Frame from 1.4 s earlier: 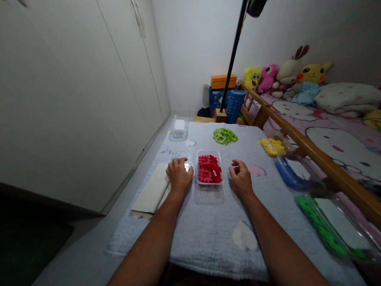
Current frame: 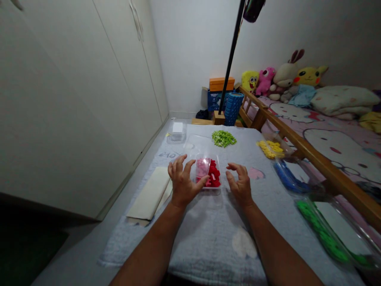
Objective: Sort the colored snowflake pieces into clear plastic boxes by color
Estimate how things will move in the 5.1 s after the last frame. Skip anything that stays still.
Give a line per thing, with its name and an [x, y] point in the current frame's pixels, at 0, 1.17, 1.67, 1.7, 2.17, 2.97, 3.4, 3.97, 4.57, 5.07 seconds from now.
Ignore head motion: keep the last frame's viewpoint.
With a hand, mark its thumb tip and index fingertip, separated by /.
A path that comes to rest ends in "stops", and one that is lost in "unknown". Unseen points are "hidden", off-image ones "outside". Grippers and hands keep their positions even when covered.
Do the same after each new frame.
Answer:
clear plastic lid: [197, 156] [207, 169] [208, 169] [208, 169] [208, 169] [208, 168] [209, 163] [228, 152] [211, 167] [210, 170]
left hand: [206, 176]/[195, 162] [197, 172]/[191, 164] unknown
right hand: [228, 172]/[227, 166] [219, 176]/[216, 170] [220, 176]/[220, 167] [220, 176]/[219, 167] [219, 178]/[219, 168] [224, 177]/[222, 169] [223, 177]/[224, 168] [241, 171]/[241, 168] [205, 184]/[203, 181] [223, 176]/[221, 170]

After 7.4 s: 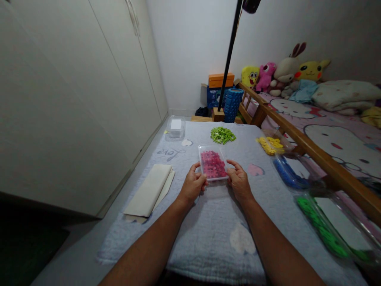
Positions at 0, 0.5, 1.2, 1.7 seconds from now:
clear plastic box of red snowflake pieces: [213, 164] [212, 164] [234, 158] [234, 156]
clear plastic lid: [213, 161] [212, 160] [235, 155] [235, 153]
left hand: [208, 174]/[203, 165] [208, 173]/[203, 165] [202, 177]/[202, 169] [206, 181]/[206, 176]
right hand: [227, 168]/[226, 161] [226, 170]/[226, 161] [251, 164]/[252, 160] [229, 167]/[230, 163]

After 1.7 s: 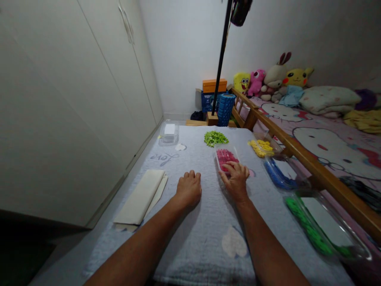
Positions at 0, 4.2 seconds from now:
clear plastic box of red snowflake pieces: [227, 160] [253, 127]
clear plastic lid: [227, 156] [253, 123]
left hand: [199, 185]/[200, 181] [202, 164]/[201, 161]
right hand: [221, 171]/[222, 167] [243, 133]/[245, 131]

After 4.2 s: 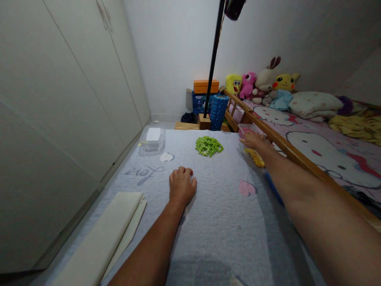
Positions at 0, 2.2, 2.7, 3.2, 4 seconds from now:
pile of lime green snowflake pieces: [208, 146] hidden [214, 165] hidden hidden
left hand: [193, 178]/[192, 174] [178, 169]/[178, 167] stops

